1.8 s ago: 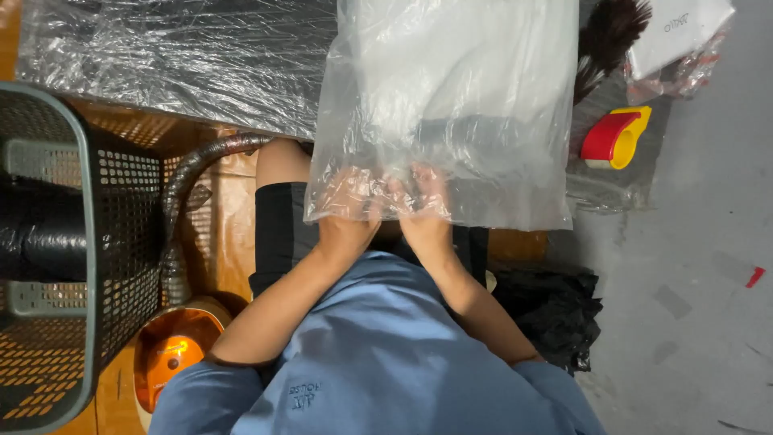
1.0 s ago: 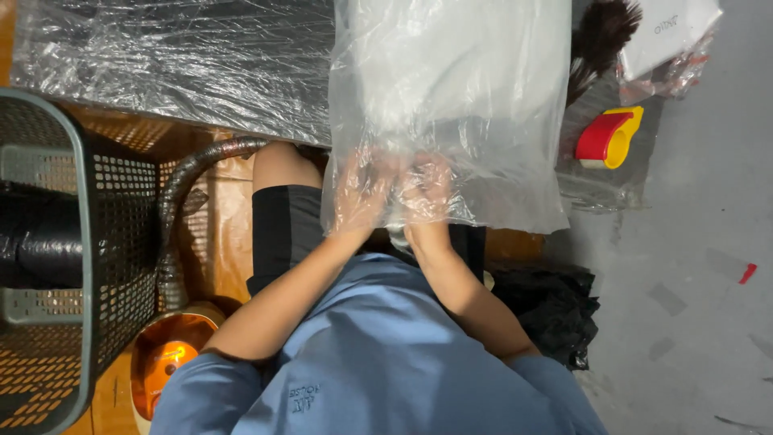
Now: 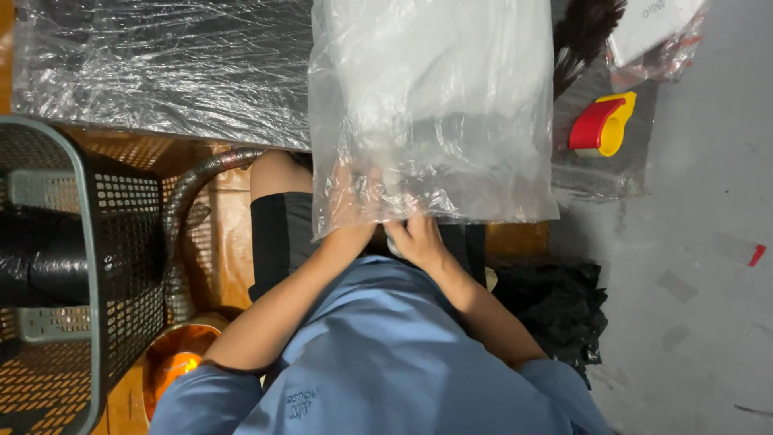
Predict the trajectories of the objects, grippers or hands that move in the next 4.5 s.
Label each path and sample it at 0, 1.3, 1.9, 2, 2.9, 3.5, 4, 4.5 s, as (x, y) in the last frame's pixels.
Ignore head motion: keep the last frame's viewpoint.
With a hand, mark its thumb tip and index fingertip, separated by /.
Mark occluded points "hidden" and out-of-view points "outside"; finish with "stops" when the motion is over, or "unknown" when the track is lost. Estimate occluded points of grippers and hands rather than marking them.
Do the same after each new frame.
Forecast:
white pillow in clear plastic bag: (435, 97) (436, 97) (432, 97) (433, 98) (432, 94) (435, 93) (444, 77) (438, 86)
left hand: (385, 173)/(365, 154) (398, 210)/(380, 181) (392, 204)/(356, 168) (393, 205)/(364, 171) (392, 193)/(368, 166) (322, 158)/(297, 144) (397, 169)/(379, 160) (395, 171)/(374, 155)
right hand: (381, 212)/(386, 203) (394, 152)/(380, 153) (417, 175)/(413, 180) (409, 177)/(408, 180) (402, 152)/(392, 148) (386, 134)/(371, 154) (381, 120)/(382, 128) (381, 134)/(385, 113)

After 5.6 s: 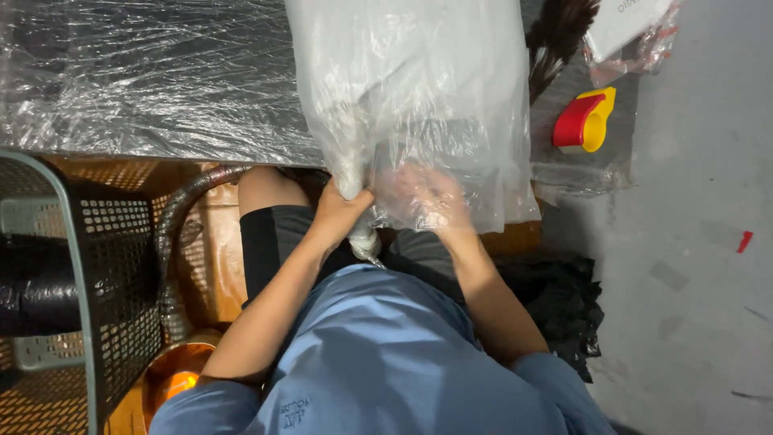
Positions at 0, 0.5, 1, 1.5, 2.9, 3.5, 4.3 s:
white pillow in clear plastic bag: (413, 97) (409, 96) (408, 100) (407, 105) (405, 106) (402, 95) (393, 77)
tape-wrapped vacuum hose: (191, 192) (189, 191) (193, 191) (193, 188) (197, 189) (187, 194) (174, 200)
left hand: (377, 190)/(358, 177) (371, 193)/(353, 179) (371, 195)/(354, 181) (369, 196)/(353, 182) (379, 196)/(357, 178) (374, 195)/(355, 178) (363, 190)/(341, 167)
right hand: (412, 169)/(403, 162) (432, 160)/(430, 148) (457, 150)/(479, 133) (444, 237)/(457, 235) (498, 177)/(529, 174) (434, 175)/(434, 167) (377, 182)/(391, 170)

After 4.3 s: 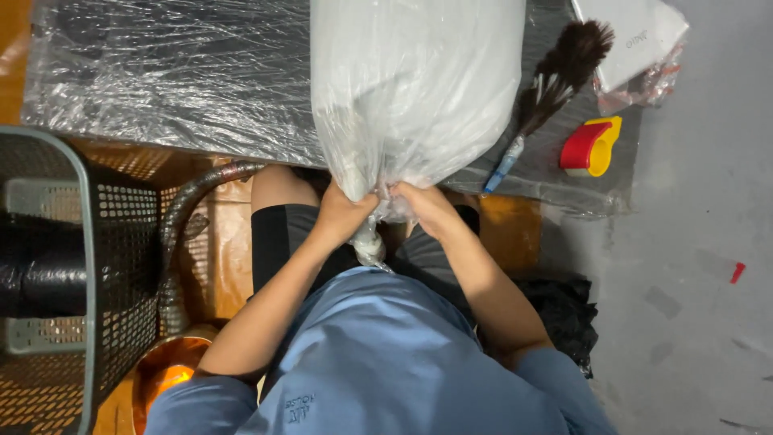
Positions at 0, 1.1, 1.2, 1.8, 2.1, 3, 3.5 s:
white pillow in clear plastic bag: (414, 89) (411, 73) (410, 71) (415, 50) (418, 51) (438, 51) (412, 57)
tape-wrapped vacuum hose: (194, 190) (195, 189) (196, 189) (195, 189) (196, 190) (168, 209) (149, 224)
left hand: (378, 195)/(357, 172) (373, 197)/(342, 165) (370, 207)/(338, 170) (367, 213)/(350, 184) (337, 189)/(328, 173) (375, 151)/(349, 114) (237, 226)/(231, 219)
right hand: (390, 189)/(403, 179) (325, 168)/(353, 155) (324, 167)/(350, 157) (342, 171)/(324, 173) (335, 177)/(345, 169) (375, 184)/(377, 187) (382, 174)/(389, 189)

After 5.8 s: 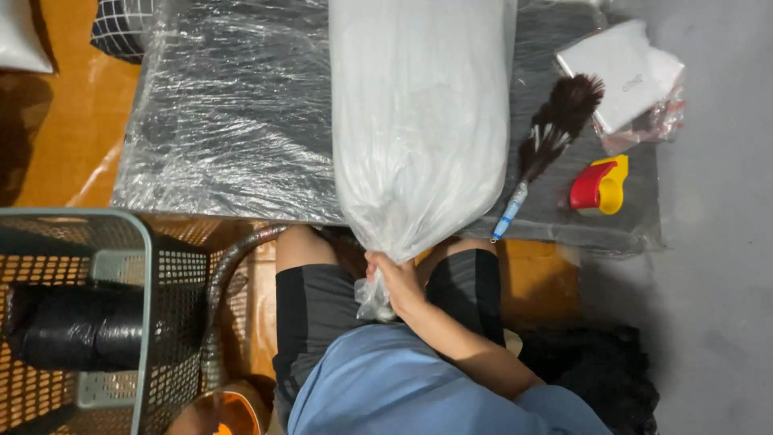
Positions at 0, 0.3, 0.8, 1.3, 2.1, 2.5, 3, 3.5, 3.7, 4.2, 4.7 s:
white pillow in clear plastic bag: (420, 118) (419, 124) (416, 117) (412, 125) (410, 123) (411, 124) (410, 127) stops
left hand: (219, 367)/(211, 383) (329, 198)/(315, 182) (444, 141)/(419, 97) (438, 143)/(413, 100) (434, 144)/(410, 107) (434, 146)/(410, 110) (433, 148)/(409, 112) stops
right hand: (366, 254)/(370, 267) (362, 254)/(366, 272) (358, 260)/(369, 247) (363, 259)/(379, 251) (365, 259)/(380, 248) (358, 259)/(371, 247) (364, 259)/(373, 250) stops

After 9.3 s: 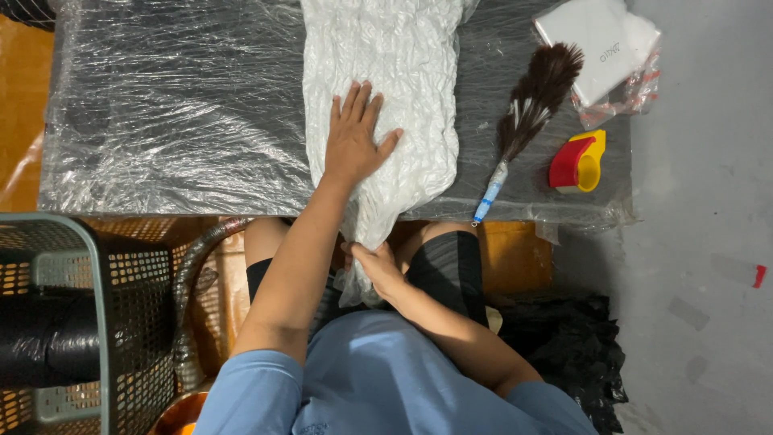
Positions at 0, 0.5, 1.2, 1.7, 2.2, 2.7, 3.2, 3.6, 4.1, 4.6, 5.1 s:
white pillow in clear plastic bag: (380, 114) (380, 114) (381, 114) (379, 112) (377, 107) (375, 99) (377, 99) (382, 104) (387, 115) (389, 125) (388, 124)
left hand: (403, 131)/(381, 98) (403, 131)/(380, 98) (402, 131)/(380, 99) (417, 132)/(410, 93) (464, 168)/(455, 130) (464, 166)/(454, 127) (469, 168)/(454, 126) (431, 145)/(419, 111) (351, 127)/(314, 138) (344, 134)/(326, 141) (343, 135)/(328, 143)
right hand: (346, 245)/(353, 236) (348, 248)/(353, 239) (344, 243)/(358, 230) (345, 240)/(349, 250) (356, 227)/(358, 233) (409, 224)/(407, 226) (361, 216)/(361, 217) (350, 239)/(356, 233) (351, 239)/(355, 244) (352, 240)/(356, 249) (352, 241)/(356, 255)

